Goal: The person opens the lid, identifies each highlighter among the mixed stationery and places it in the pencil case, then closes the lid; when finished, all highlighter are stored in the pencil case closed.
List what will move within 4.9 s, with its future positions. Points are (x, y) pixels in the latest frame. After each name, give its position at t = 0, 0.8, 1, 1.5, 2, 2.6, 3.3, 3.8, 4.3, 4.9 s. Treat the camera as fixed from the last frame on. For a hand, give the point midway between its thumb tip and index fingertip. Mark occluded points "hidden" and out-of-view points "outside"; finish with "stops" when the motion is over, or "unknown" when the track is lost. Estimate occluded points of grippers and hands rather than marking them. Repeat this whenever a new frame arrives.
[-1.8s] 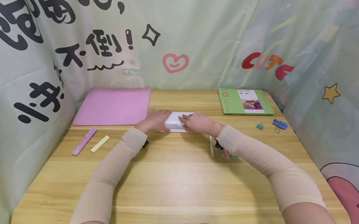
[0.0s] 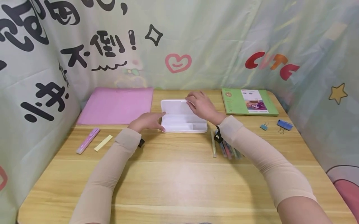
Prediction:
pale yellow highlighter: (214, 144) (214, 144) (214, 144) (213, 143) (213, 135) (192, 119) (183, 121) stops
light blue highlighter: (222, 147) (222, 147) (222, 147) (222, 147) (222, 147) (222, 147) (222, 147) (222, 147) (222, 147) (216, 142)
right hand: (189, 101) (207, 116) (213, 132) (216, 143) (216, 134) (195, 120) (188, 121) (193, 121) (214, 129) (221, 140)

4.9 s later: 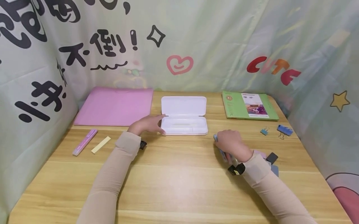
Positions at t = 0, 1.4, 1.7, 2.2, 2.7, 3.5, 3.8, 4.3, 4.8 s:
light blue highlighter: (220, 147) (196, 124) (190, 122) (187, 123) stops
pink highlighter: (229, 157) (229, 157) (229, 157) (229, 157) (229, 157) (229, 157) (229, 157) (227, 153) (222, 150)
right hand: (222, 144) (199, 125) (192, 122) (189, 123) (188, 123) (208, 127) (221, 136) (226, 143) (223, 145)

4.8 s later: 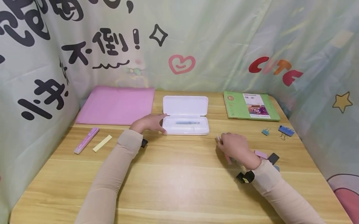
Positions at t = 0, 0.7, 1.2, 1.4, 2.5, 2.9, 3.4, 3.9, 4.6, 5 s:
pink highlighter: (224, 150) (201, 125) (189, 120) stops
blue highlighter: hidden hidden hidden hidden hidden (231, 150) (231, 150) (231, 147) (225, 143) (212, 127)
right hand: (224, 145) (205, 126) (194, 120) (191, 120) (193, 119) (210, 121) (231, 137) (235, 144) (227, 141) (215, 129)

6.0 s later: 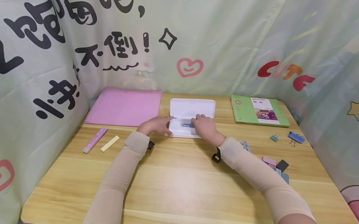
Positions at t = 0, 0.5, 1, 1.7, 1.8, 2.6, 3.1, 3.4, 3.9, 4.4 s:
yellow highlighter: (247, 161) (247, 161) (247, 161) (247, 161) (246, 156) (243, 154) (234, 141) (213, 130) (197, 125) (194, 125)
right hand: (198, 124) (200, 123) (208, 124) (246, 149) (249, 151) (249, 157) (240, 145) (221, 134) (206, 126) (203, 124)

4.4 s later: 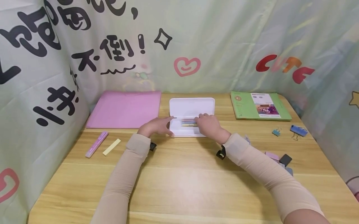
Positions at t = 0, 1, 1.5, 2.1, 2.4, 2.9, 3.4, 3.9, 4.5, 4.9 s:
gray-green highlighter: (248, 148) (248, 148) (248, 148) (252, 151) (249, 152) (240, 144) (213, 127) (196, 120) (193, 122) (193, 122)
right hand: (202, 123) (233, 135) (255, 143) (256, 150) (252, 151) (243, 144) (217, 128) (202, 122) stops

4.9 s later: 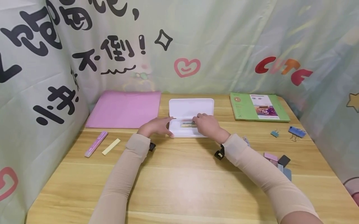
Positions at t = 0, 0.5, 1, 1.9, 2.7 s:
lavender highlighter: (247, 142) (247, 142) (247, 142) (247, 146) (195, 120)
right hand: (199, 122) (220, 126) (250, 140) (250, 144) (202, 121)

